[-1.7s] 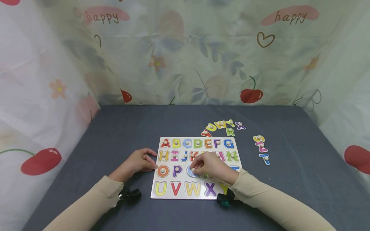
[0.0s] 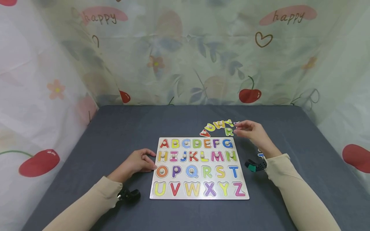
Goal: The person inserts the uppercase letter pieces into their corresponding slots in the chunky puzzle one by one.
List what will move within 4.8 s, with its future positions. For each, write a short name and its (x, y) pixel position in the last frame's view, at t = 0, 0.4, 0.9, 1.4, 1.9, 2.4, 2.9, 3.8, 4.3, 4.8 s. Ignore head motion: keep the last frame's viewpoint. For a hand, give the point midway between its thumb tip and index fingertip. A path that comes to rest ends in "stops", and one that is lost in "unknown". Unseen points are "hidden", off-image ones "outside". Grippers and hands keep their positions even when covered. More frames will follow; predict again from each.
green letter R piece: (229, 132) (229, 132) (228, 132) (227, 128) (215, 144) (206, 171) stops
right hand: (232, 128) (227, 129) (227, 130) (225, 127) (213, 144) (206, 168) (205, 169) (205, 170) (218, 146) (233, 118)

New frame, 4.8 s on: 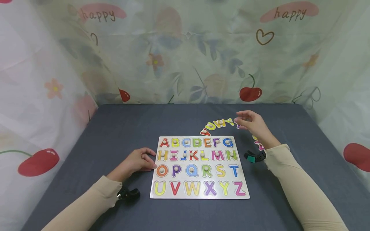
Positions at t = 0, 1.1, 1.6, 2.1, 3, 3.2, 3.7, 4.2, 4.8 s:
yellow letter S piece: (256, 138) (258, 137) (258, 137) (257, 134) (229, 158) (225, 165) (220, 171) stops
right hand: (234, 117) (256, 131) (253, 135) (253, 133) (227, 156) (224, 163) (220, 170) stops

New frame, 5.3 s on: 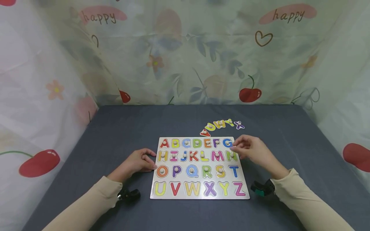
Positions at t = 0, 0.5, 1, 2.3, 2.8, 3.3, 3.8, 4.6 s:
blue letter T piece: (264, 157) (264, 157) (264, 158) (244, 159) (234, 170) stops
right hand: (231, 147) (255, 138) (262, 149) (241, 159) (232, 169) (231, 169) (231, 169) (227, 136)

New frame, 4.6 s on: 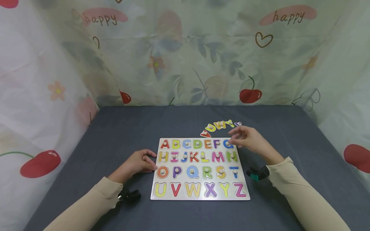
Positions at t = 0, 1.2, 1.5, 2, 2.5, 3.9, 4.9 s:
yellow letter U piece: (210, 128) (210, 128) (210, 128) (208, 125) (186, 140) (160, 189) (159, 189)
right hand: (227, 137) (209, 126) (209, 127) (207, 125) (186, 141) (160, 188) (160, 188)

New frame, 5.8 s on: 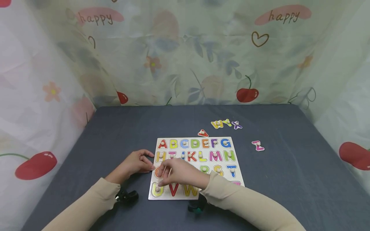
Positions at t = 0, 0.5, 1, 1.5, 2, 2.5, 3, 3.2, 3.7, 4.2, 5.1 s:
red letter V piece: (203, 133) (203, 133) (203, 133) (203, 133) (203, 131) (185, 152) (173, 185) (173, 189) stops
right hand: (162, 178) (191, 136) (202, 127) (202, 132) (202, 129) (185, 151) (174, 181) (173, 186) (173, 186) (172, 187) (202, 131)

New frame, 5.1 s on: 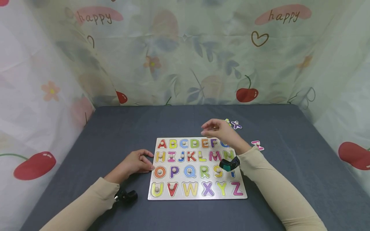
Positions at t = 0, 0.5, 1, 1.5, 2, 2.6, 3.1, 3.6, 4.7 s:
yellow letter W piece: (216, 124) (216, 124) (216, 125) (215, 122) (197, 141) (190, 184) (189, 189) stops
right hand: (202, 131) (217, 117) (216, 123) (213, 122) (198, 143) (190, 182) (189, 188) (189, 189) (191, 185)

